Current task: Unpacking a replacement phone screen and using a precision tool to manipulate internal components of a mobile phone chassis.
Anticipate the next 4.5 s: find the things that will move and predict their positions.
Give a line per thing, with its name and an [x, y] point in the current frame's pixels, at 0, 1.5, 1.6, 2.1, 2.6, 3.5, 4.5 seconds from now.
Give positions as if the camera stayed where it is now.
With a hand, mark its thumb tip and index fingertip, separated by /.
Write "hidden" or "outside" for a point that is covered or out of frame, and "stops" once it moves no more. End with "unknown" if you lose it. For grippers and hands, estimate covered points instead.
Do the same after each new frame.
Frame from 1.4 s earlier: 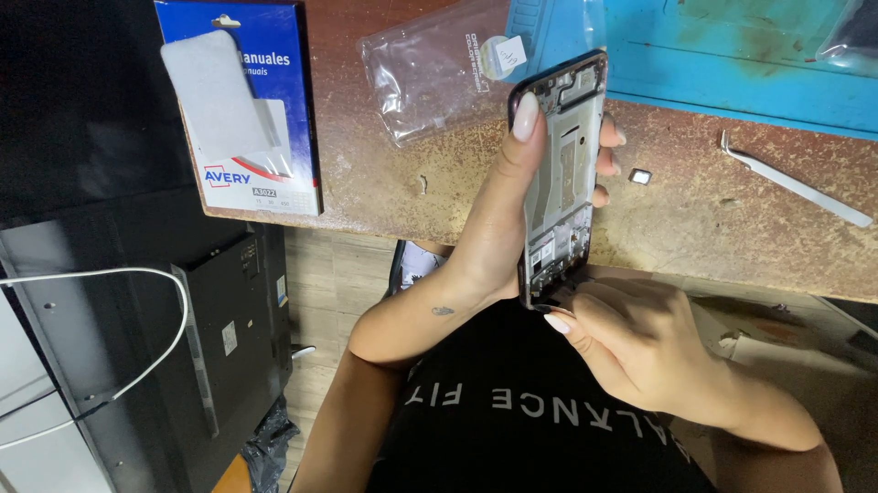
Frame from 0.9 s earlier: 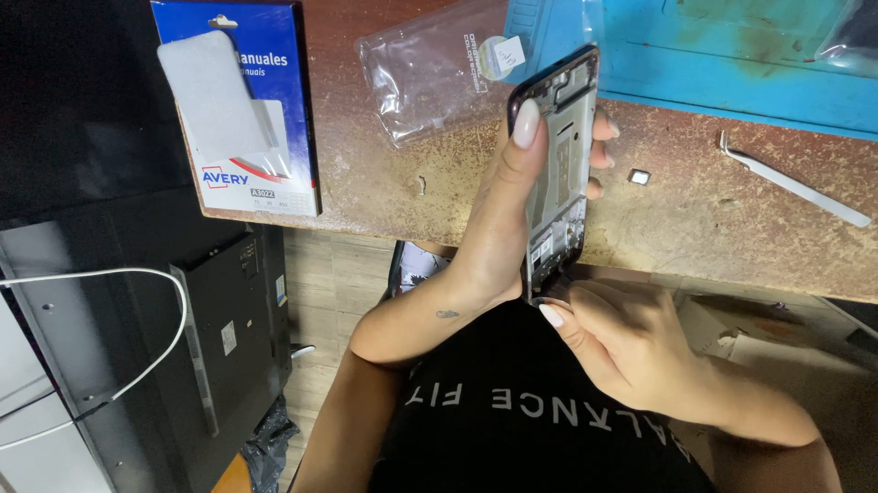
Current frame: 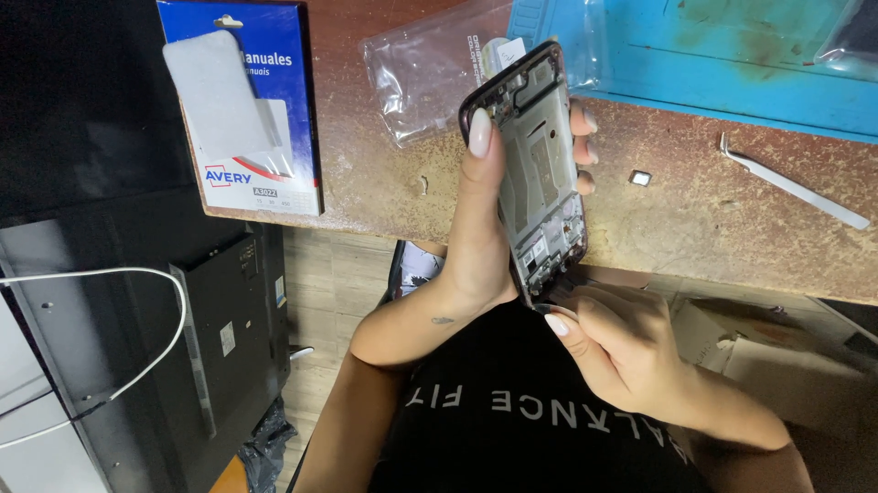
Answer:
phone chassis with exposed metal interior: [532, 178] [516, 220] [521, 228] [519, 237] [511, 226] [501, 252] [565, 271]
left hand: [477, 126]/[579, 115] [377, 194]/[600, 141] [374, 203]/[605, 140] [364, 208]/[574, 110] [330, 189]/[559, 73] [348, 189]/[644, 204] [457, 205]/[608, 210]
right hand: [558, 318]/[591, 338] [630, 196]/[621, 153] [611, 190]/[602, 153] [615, 184]/[588, 172] [667, 286]/[613, 272] [648, 371]/[626, 375] [610, 320]/[609, 309]

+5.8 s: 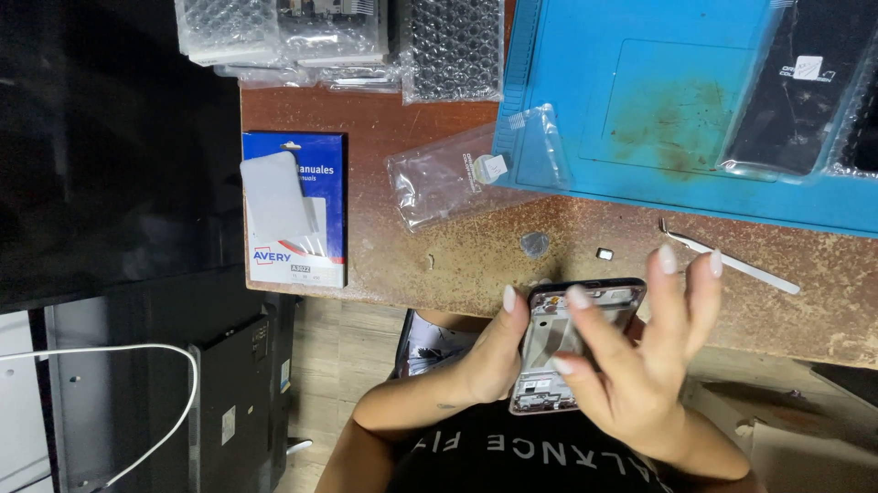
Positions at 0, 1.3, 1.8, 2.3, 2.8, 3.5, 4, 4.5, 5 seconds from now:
phone chassis with exposed metal interior: [565, 342] [569, 334] [556, 318] [552, 317] [552, 320] [540, 305] [529, 300] [526, 299] [529, 307]
curved metal tweezers: [733, 262] [733, 262] [719, 248] [719, 243] [718, 339] [646, 377] [614, 375] [547, 407] [676, 373]
left hand: [511, 291]/[593, 308] [512, 277]/[616, 313] [495, 256]/[614, 286] [495, 254]/[607, 283] [494, 259]/[610, 289] [573, 326]/[571, 266] [560, 313]/[574, 277] [546, 301]/[569, 272] [555, 313]/[573, 282]
right hand: [567, 363]/[578, 296] [654, 283]/[665, 292] [695, 245]/[703, 225] [702, 247]/[718, 238] [740, 329]/[746, 312] [623, 349]/[625, 329] [615, 359]/[589, 357] [547, 391]/[536, 376] [602, 317]/[594, 305]

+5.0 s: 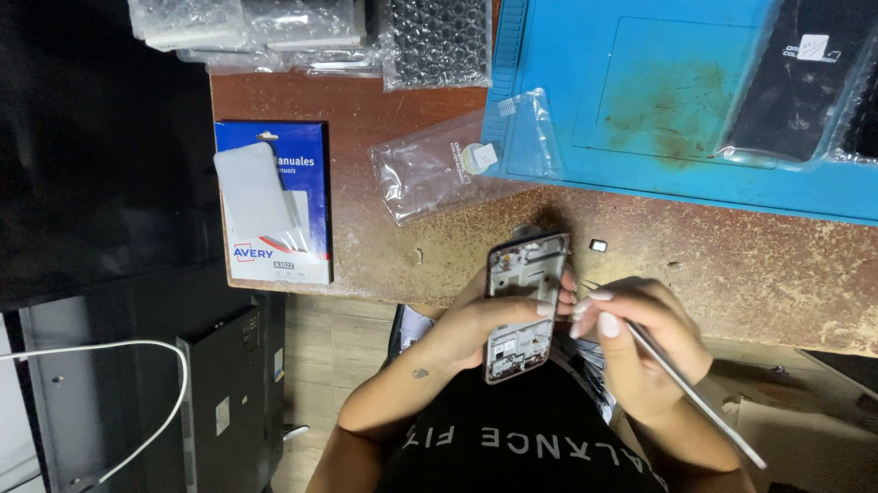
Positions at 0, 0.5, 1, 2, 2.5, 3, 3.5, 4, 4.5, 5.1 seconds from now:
phone chassis with exposed metal interior: [523, 307] [544, 321] [556, 317] [556, 324] [562, 330] [561, 335] [562, 335] [555, 368] [549, 364] [553, 358]
curved metal tweezers: [675, 377] [646, 387] [631, 386] [650, 383] [635, 392] [648, 390] [654, 393] [690, 395] [685, 381] [675, 401]
left hand: [550, 314]/[567, 279] [567, 339]/[579, 281] [567, 350]/[585, 283] [564, 352]/[588, 294] [573, 361]/[591, 298] [563, 364]/[591, 306] [563, 363]/[589, 309] [563, 353]/[585, 343] [551, 335]/[526, 352] [550, 330]/[551, 343]
right hand: [599, 319]/[590, 306] [587, 366]/[605, 350] [598, 378]/[604, 355] [618, 385]/[611, 353] [614, 414]/[602, 373] [618, 400]/[617, 369] [599, 406]/[614, 372] [591, 401]/[635, 376] [602, 390]/[608, 376] [585, 381]/[608, 356]

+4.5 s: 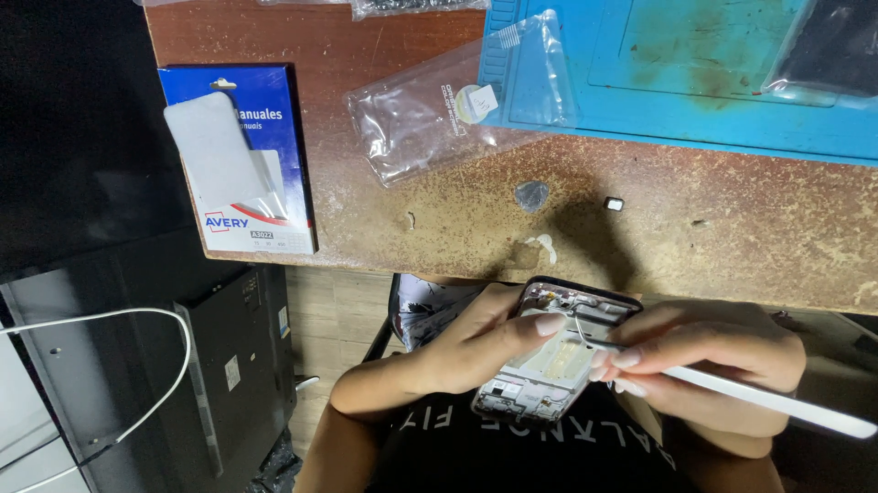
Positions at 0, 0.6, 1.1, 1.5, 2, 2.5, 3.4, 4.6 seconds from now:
phone chassis with exposed metal interior: [554, 352] [560, 350] [564, 341] [572, 323] [571, 319] [570, 309] [569, 328] [574, 330]
curved metal tweezers: [720, 385] [702, 402] [693, 410] [702, 402] [704, 387] [709, 383] [712, 326] [724, 358]
left hand: [558, 320]/[528, 337] [557, 320]/[558, 329] [561, 334]/[610, 295] [571, 342]/[601, 288] [571, 337]/[594, 286] [573, 326]/[592, 272] [576, 341]/[591, 306] [581, 344]/[603, 310]
right hand: [616, 384]/[623, 368] [595, 368]/[623, 343] [594, 364]/[612, 343] [595, 362]/[612, 339] [602, 355]/[607, 335] [592, 342]/[603, 331] [608, 344]/[608, 334] [612, 373]/[607, 347]

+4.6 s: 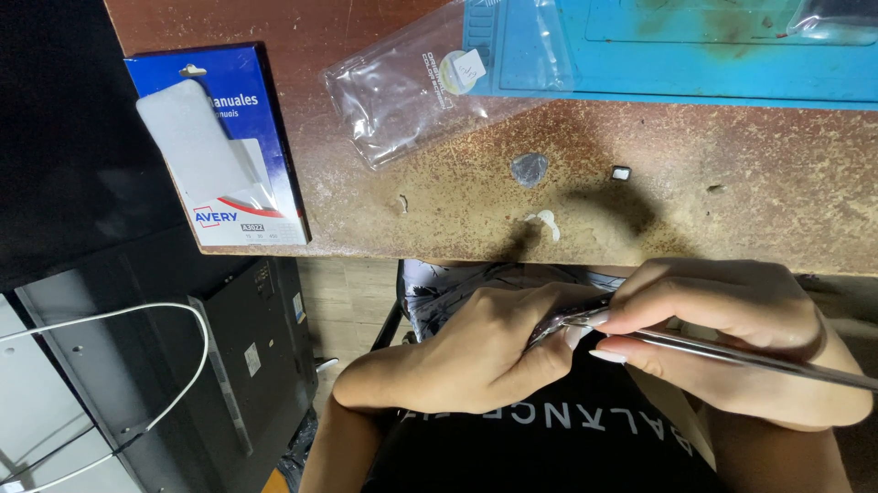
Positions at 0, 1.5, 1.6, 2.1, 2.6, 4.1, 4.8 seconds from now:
phone chassis with exposed metal interior: [571, 320] [520, 241] [521, 239] [529, 244] [467, 247] outside outside
curved metal tweezers: [734, 355] [672, 157] [669, 154] [667, 156] stops
clear plastic bag with sticker: [447, 73] [447, 73] [447, 73] [447, 73] [447, 73] [447, 64] [450, 47]
left hand: [578, 336]/[602, 297] [482, 203]/[505, 179] [480, 201]/[502, 174] [488, 206]/[516, 184] [434, 293]/[436, 269] [472, 171]/[484, 140] [511, 146]/[458, 3]
right hand: [613, 365]/[606, 338] [657, 184]/[701, 172] [657, 184]/[699, 174] [649, 201]/[673, 195] [618, 265]/[564, 265] outside outside

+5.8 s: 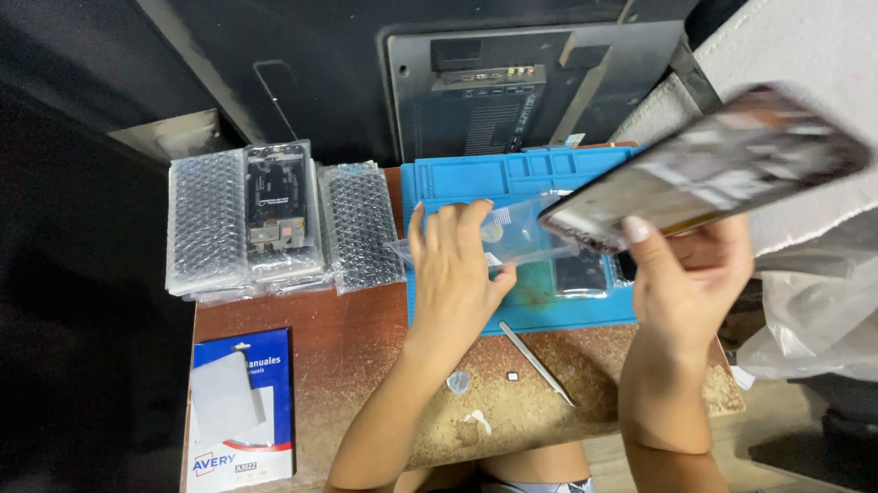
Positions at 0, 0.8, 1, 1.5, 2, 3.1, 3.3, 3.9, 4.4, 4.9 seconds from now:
phone chassis with exposed metal interior: [707, 171] [636, 167] [628, 196] [626, 187] [617, 189] [595, 192] [594, 193] [593, 188] [574, 207] [563, 221]
clear plastic bag with sticker: [497, 236] [478, 245] [466, 240] [442, 254] [452, 250] [448, 263] [448, 262] [445, 262] [454, 255] [454, 261]
left hand: [502, 258]/[487, 205] [504, 266]/[476, 200] [488, 260]/[460, 191] [474, 267]/[467, 195] [483, 269]/[465, 192] [528, 277]/[477, 193] [522, 275]/[479, 196] [529, 260]/[474, 191] [472, 235]/[465, 208] [460, 223]/[462, 225]
right hand: [642, 217]/[694, 186] [577, 207]/[602, 166] [571, 211]/[612, 166] [586, 213]/[635, 153] [578, 218]/[622, 152] [563, 221]/[593, 180] [560, 223]/[590, 181] [561, 215]/[589, 175] [542, 231]/[565, 187] [526, 245]/[543, 212]

